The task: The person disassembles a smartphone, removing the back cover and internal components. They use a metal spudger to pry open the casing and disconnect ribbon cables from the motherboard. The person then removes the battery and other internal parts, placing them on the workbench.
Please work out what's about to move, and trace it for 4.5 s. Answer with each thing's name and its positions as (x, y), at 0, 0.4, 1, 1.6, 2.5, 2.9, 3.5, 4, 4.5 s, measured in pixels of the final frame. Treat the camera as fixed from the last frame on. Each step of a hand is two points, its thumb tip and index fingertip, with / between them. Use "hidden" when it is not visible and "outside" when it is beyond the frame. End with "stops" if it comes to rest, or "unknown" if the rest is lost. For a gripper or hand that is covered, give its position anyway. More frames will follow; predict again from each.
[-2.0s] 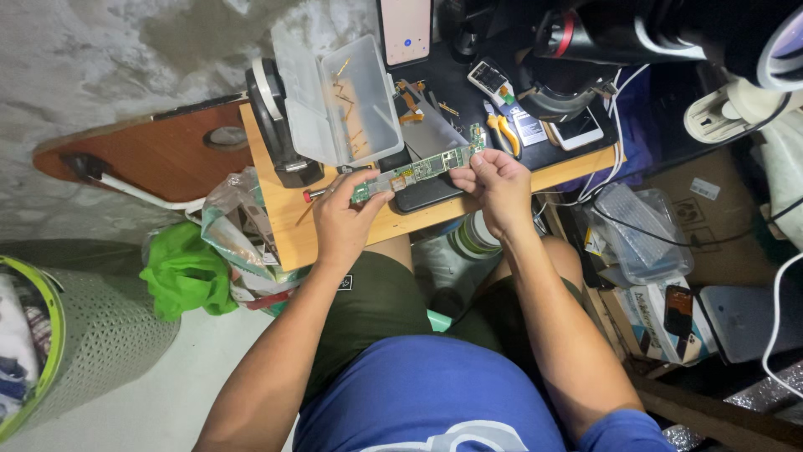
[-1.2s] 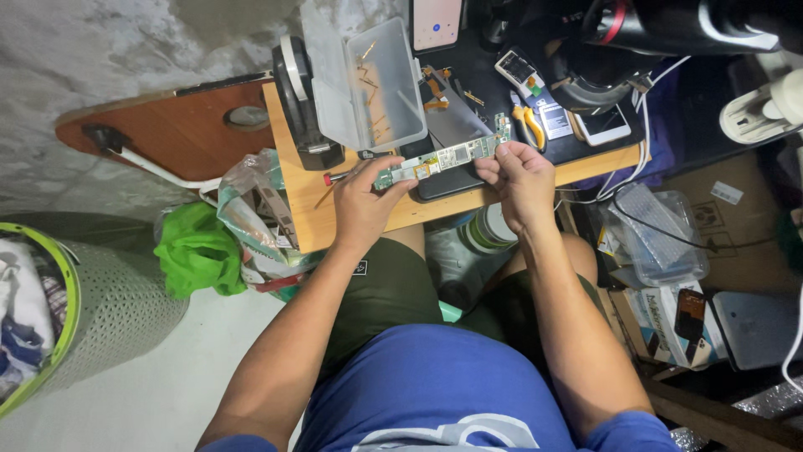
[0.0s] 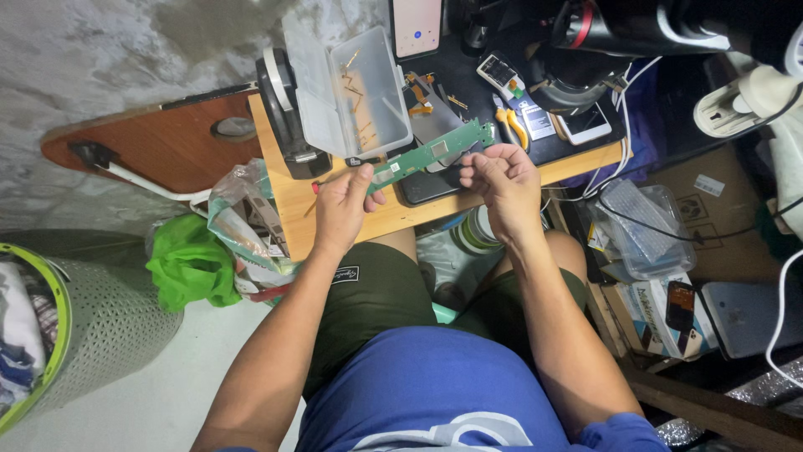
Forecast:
long green circuit board: (428, 154) (427, 154) (440, 159) (430, 143) (430, 127) (433, 124) (424, 135) (410, 155) (454, 259)
left hand: (366, 167)/(381, 183) (358, 166)/(376, 193) (403, 210)/(402, 187) (404, 212)/(414, 199) (408, 214)/(411, 189) (412, 218)/(415, 192) (408, 213)/(416, 192) (384, 222)/(394, 213) (404, 263)/(411, 257)
right hand: (483, 158)/(486, 153) (481, 159)/(484, 154) (429, 188)/(421, 176) (435, 188)/(440, 168) (418, 211)/(427, 178) (420, 211)/(428, 179) (439, 207)/(433, 188) (486, 197)/(479, 206) (497, 246)/(489, 247)

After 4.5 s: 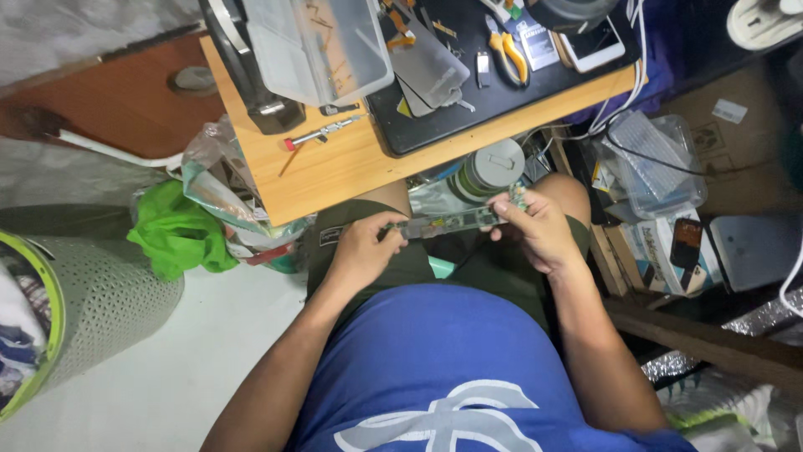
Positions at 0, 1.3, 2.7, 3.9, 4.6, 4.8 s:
phone display panel with orange ribbon cable: (425, 63) (425, 63) (461, 140) (442, 202) (430, 202) (426, 198)
left hand: (400, 230)/(407, 222) (391, 216)/(393, 206) (415, 179)/(425, 171) (457, 200)/(442, 171) (442, 190)/(438, 177) (439, 185)/(435, 172)
right hand: (500, 205)/(492, 207) (432, 168)/(436, 155) (481, 175)/(478, 169) (462, 192)/(459, 184) (449, 217)/(445, 183) (445, 228)/(443, 179)

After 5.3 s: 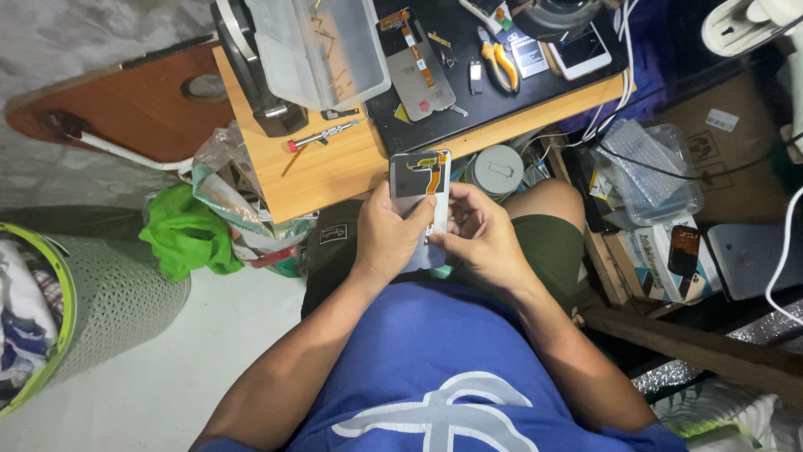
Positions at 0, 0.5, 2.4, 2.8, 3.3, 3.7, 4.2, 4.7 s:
phone display panel with orange ribbon cable: (419, 210) (421, 214) (402, 180) (405, 174) stops
slim metal spudger tool: hidden hidden hidden (671, 221) (496, 129) (486, 149) stops
left hand: (432, 197)/(424, 183) (432, 208)/(423, 193) (414, 177)/(404, 136) (416, 172)/(400, 98) (417, 171)/(396, 97) (414, 166)/(393, 93) (414, 167)/(395, 97) (415, 169)/(399, 99)
right hand: (433, 238)/(434, 189) (424, 235)/(431, 195) outside (618, 188)/(628, 177) (479, 131)/(485, 122) (464, 146)/(473, 141) stops

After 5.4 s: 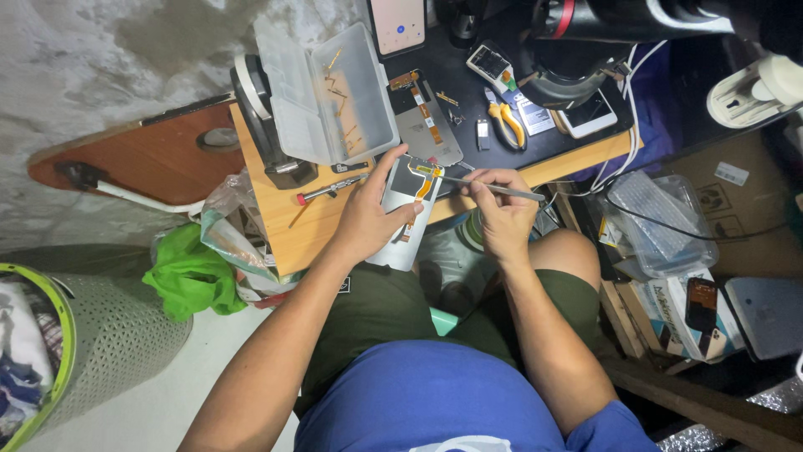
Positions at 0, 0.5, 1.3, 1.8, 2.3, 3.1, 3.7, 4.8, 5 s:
slim metal spudger tool: (492, 187) (493, 187) (493, 182) (492, 180) (490, 200) (464, 214) (462, 215) (469, 215) (474, 213)
right hand: (475, 184)/(479, 180) (476, 183)/(481, 178) (479, 181)/(485, 173) (478, 178)/(481, 174) (472, 197)/(476, 189) (445, 203)/(455, 196) (452, 207)/(453, 194) (456, 198)/(451, 189) (462, 200)/(454, 188)

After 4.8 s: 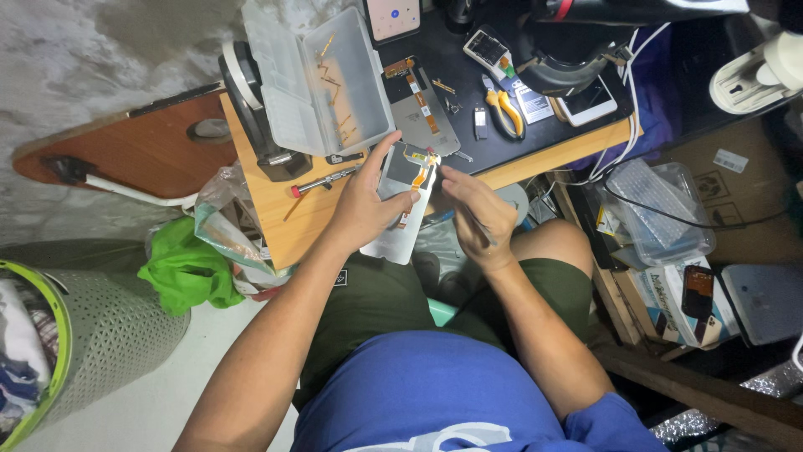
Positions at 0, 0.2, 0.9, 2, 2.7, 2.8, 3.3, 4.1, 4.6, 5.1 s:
slim metal spudger tool: (467, 207) (472, 206) (483, 196) (494, 202) (532, 207) (533, 198) (483, 188) stops
right hand: (454, 191)/(449, 181) (460, 192)/(451, 180) (460, 182)/(460, 171) (480, 182)/(482, 173) (537, 176)/(510, 159) (530, 170)/(510, 162) (457, 180)/(458, 172) stops

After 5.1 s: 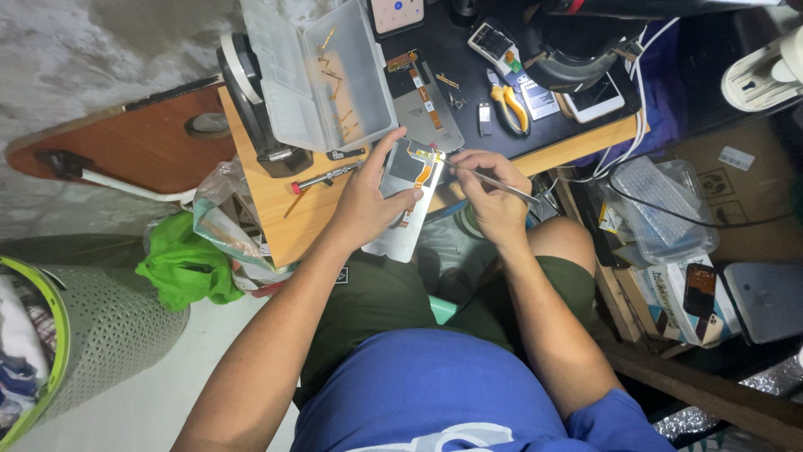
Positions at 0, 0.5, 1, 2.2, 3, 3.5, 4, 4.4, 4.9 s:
phone display panel with orange ribbon cable: (404, 201) (404, 199) (405, 200) (431, 196) (417, 214) (422, 208) (420, 193) (425, 183) (440, 172)
slim metal spudger tool: (489, 181) (490, 182) (494, 186) (529, 167) (353, 174) (216, 180) (522, 172) (462, 204) (471, 196)
left hand: (418, 196)/(405, 127) (417, 196)/(404, 128) (421, 195)/(407, 149) (405, 191)/(407, 172) (400, 203)/(402, 184) (397, 203)/(400, 188) (395, 186)/(398, 169) (403, 188)/(395, 157) (410, 177)/(403, 145)
right hand: (462, 172)/(463, 167) (462, 171)/(463, 166) (462, 179)/(463, 174) (506, 172)/(493, 172) (468, 150)/(476, 152) (216, 191)/(227, 182) (511, 156)/(493, 155) (444, 203)/(448, 195) (457, 195)/(460, 187)

